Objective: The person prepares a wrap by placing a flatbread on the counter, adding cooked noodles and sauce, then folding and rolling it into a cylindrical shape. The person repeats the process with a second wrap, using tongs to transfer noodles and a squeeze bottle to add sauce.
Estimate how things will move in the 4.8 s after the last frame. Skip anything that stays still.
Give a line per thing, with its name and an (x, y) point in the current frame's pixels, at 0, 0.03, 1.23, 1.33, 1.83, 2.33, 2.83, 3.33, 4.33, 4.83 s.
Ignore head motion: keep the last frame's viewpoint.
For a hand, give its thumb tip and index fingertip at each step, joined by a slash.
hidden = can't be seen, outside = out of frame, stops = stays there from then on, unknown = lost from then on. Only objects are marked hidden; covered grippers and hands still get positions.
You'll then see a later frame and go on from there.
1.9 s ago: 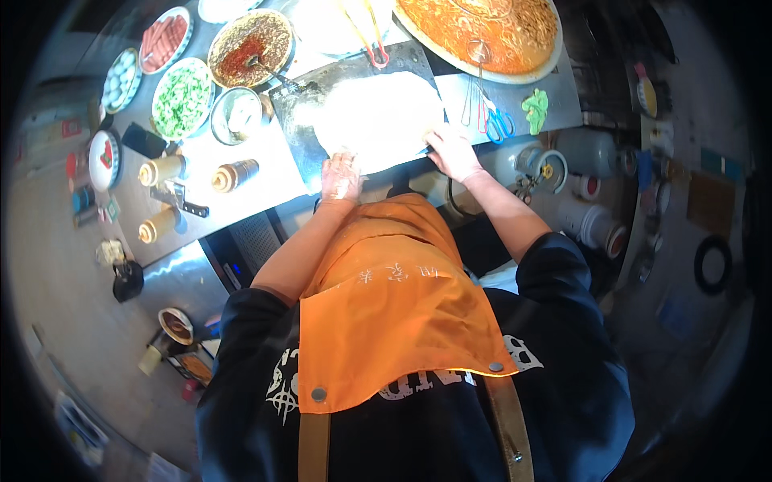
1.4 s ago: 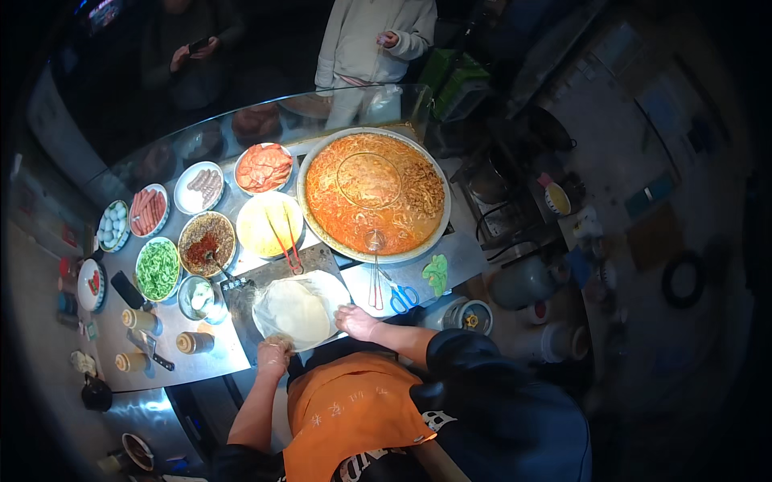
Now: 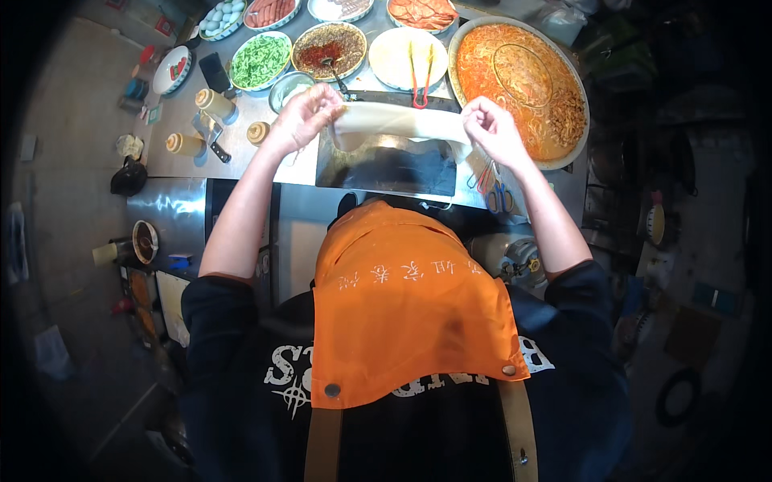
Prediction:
thin white flatbread (overlapping sheets): (398, 123) (400, 126) (392, 148) stops
left hand: (343, 113)/(342, 112) (342, 109)/(340, 107) (340, 160)/(335, 158) (348, 143)/(341, 142) (349, 133)/(343, 134) (352, 130)/(347, 131) (353, 129)/(344, 124) (341, 119)/(333, 120) (377, 184)/(374, 184) (396, 177)/(390, 179)
right hand: (462, 125)/(462, 123) (464, 122)/(463, 120) (443, 147)/(447, 149) (445, 143)/(452, 146) (446, 166)/(449, 164) (436, 147)/(439, 146) (427, 122)/(426, 122) (428, 117)/(429, 118) (451, 180)/(450, 172) (430, 115)/(431, 114)

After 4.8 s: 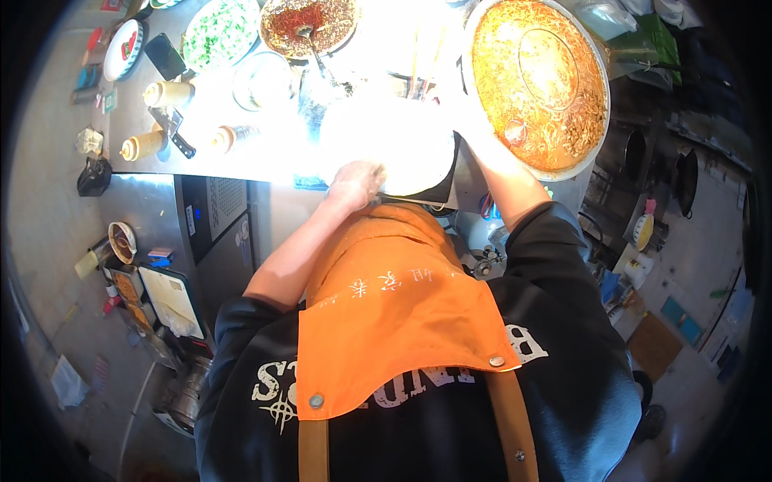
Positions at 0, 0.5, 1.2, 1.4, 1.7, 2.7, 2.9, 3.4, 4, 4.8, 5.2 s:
red-handled metal tongs: (425, 63) (426, 56) (453, 63) (510, 127) (569, 106) (565, 81) (560, 76) (546, 66) (551, 71) (557, 83) (561, 100)
braised egg: hidden hidden hidden hidden hidden hidden hidden hidden hidden (537, 61) (543, 81)
left hand: (384, 174)/(378, 174) (423, 96)/(430, 98) (360, 149)/(364, 141) (360, 151)/(364, 145) (381, 161)/(384, 154) (382, 171)/(384, 164) (378, 175)/(378, 169) (369, 171)/(369, 166) (382, 173)/(383, 166) unknown
right hand: (431, 101)/(432, 98) (430, 97)/(432, 94) (445, 97)/(454, 85) (497, 147)/(496, 136) (556, 122)/(565, 119) (560, 93)/(570, 92) (553, 83)/(563, 89) (539, 74)/(544, 76) (545, 87)/(555, 78) (550, 93)/(557, 92) (564, 116)/(569, 104)

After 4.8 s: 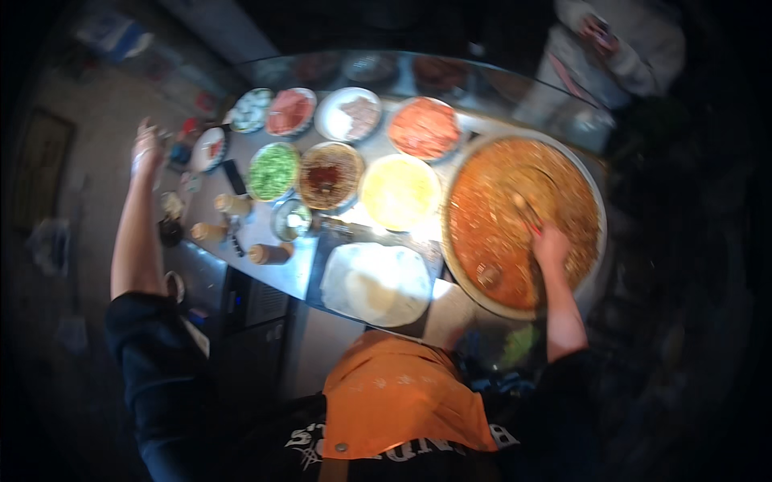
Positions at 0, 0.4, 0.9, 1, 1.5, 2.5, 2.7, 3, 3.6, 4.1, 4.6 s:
red-handled metal tongs: (531, 218) (536, 234) (542, 239) (540, 241) (466, 262) (397, 281) (398, 284) (386, 282) (385, 288) stops
braised egg: (519, 200) (524, 219) (529, 225) (528, 228) (446, 242) (385, 270) (385, 271) (382, 272) stops
left hand: (163, 137)/(163, 128) (169, 110)/(163, 99) (155, 108)/(148, 101) (154, 111)/(147, 101) (317, 266)/(320, 254) (385, 273)/(381, 264) (385, 274)/(380, 265) (382, 274)/(378, 266) (379, 269)/(376, 266) (381, 269)/(379, 266) (380, 265)/(379, 259)
right hand: (533, 230)/(541, 226) (547, 250)/(552, 236) (549, 253)/(557, 245) (548, 252)/(555, 244) (469, 280)/(479, 267) (401, 302)/(411, 290) (398, 309)/(410, 297) (390, 305)/(399, 294) (385, 311)/(394, 301) (384, 315)/(397, 305) (387, 310)/(400, 299)

